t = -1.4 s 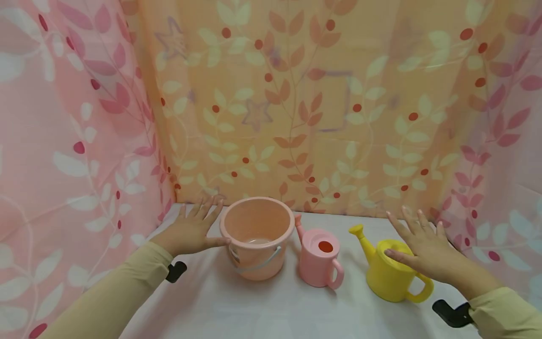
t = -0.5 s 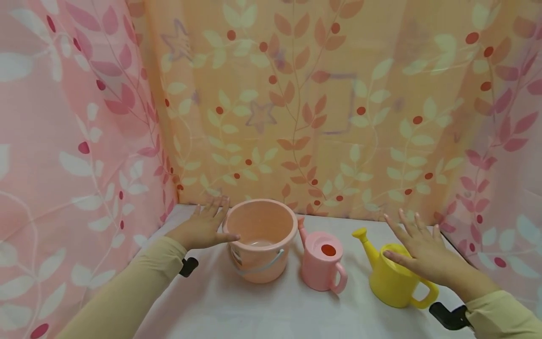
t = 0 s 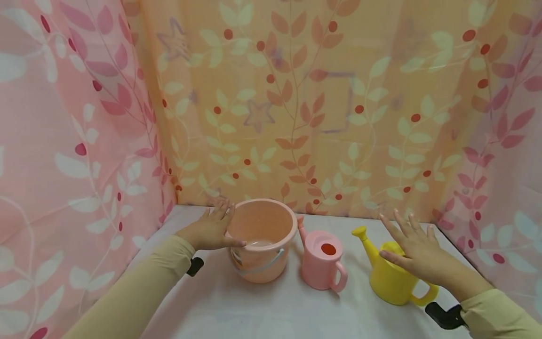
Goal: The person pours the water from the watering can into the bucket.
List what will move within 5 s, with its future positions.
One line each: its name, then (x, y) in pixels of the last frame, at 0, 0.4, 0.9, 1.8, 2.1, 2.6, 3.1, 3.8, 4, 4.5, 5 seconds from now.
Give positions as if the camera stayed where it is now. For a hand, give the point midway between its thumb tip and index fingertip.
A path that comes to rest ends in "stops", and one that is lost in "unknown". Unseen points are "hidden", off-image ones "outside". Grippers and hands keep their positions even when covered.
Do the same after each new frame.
pink watering can: (322, 261) (322, 261) (322, 261) (322, 261) (322, 261) (322, 261) (322, 261) (322, 261) (322, 260) (323, 262) (333, 265)
right hand: (381, 234) (380, 234) (377, 233) (353, 243) (349, 245) (347, 255) (344, 263) (337, 279) (337, 280) (338, 274) (353, 270)

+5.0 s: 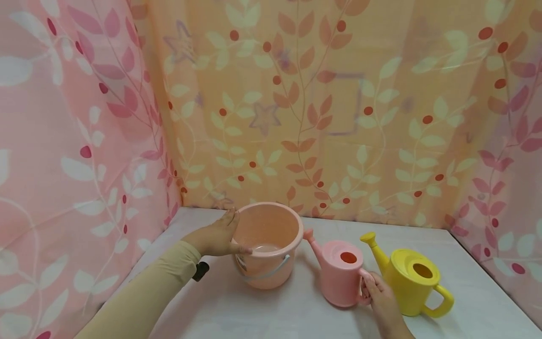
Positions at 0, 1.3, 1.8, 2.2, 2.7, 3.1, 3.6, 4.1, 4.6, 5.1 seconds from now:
pink watering can: (341, 273) (359, 258) (361, 249) (356, 241) (347, 235) (343, 230) (341, 222) (338, 218) stops
right hand: (362, 279) (388, 264) (389, 250) (383, 237) (372, 229) (363, 219) (361, 211) (354, 206) (351, 202) (348, 202)

